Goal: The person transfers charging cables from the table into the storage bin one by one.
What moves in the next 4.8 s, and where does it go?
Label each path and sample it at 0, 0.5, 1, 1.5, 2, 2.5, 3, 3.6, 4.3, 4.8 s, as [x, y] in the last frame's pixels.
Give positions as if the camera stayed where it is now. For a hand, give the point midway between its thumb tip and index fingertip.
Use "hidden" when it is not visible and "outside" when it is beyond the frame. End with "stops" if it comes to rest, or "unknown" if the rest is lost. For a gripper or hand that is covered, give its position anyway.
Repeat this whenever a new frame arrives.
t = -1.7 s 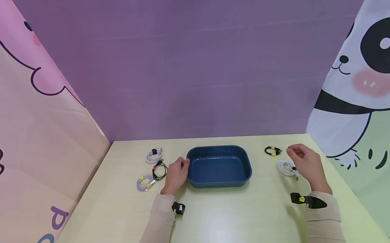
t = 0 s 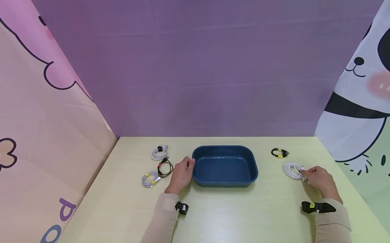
white coiled cable with black tie: [294, 171] [295, 171] [294, 171] [294, 171] [293, 170] [291, 168] [290, 166] [288, 164] [283, 161] [281, 160]
right hand: [296, 171] [294, 172] [294, 173] [294, 172] [293, 170] [291, 168] [289, 166] [288, 163] [283, 160] [280, 159]

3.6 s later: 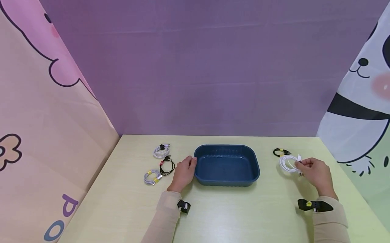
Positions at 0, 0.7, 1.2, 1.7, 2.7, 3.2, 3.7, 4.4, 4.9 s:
white coiled cable with black tie: [290, 164] [285, 161] [283, 160] [281, 158] [278, 157] [275, 157] [270, 157] [264, 158] [261, 159]
right hand: [290, 163] [285, 160] [282, 159] [281, 158] [278, 156] [275, 155] [270, 156] [265, 157] [262, 157]

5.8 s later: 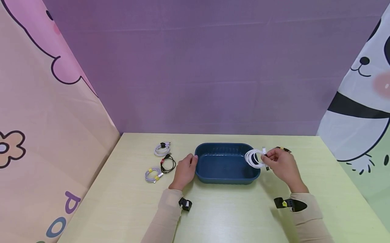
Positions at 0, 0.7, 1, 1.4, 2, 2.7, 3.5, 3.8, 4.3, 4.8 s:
white coiled cable with black tie: [256, 159] [252, 160] [250, 161] [247, 161] [246, 163] [243, 164] [240, 168] stops
right hand: [256, 157] [253, 158] [252, 159] [249, 159] [246, 161] [244, 161] [240, 163] stops

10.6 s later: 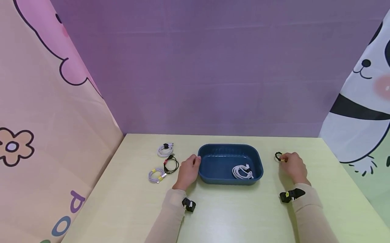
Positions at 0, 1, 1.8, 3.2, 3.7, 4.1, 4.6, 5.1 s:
black coiled cable with yellow ties: [282, 157] [277, 153] [276, 144] [259, 144] [254, 145] [250, 148] [247, 149] [246, 149]
right hand: [274, 160] [272, 152] [268, 145] [252, 145] [248, 147] [244, 149] [241, 150] [240, 151]

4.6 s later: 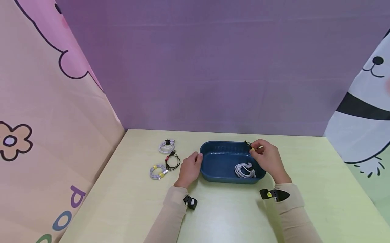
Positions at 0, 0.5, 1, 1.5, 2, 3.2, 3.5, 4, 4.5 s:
black coiled cable with yellow ties: [250, 147] [249, 147] [247, 148] [245, 149] [245, 150] [242, 153] [241, 155] [241, 158] [241, 158]
right hand: [244, 148] [243, 149] [241, 150] [239, 152] [239, 153] [236, 157] stops

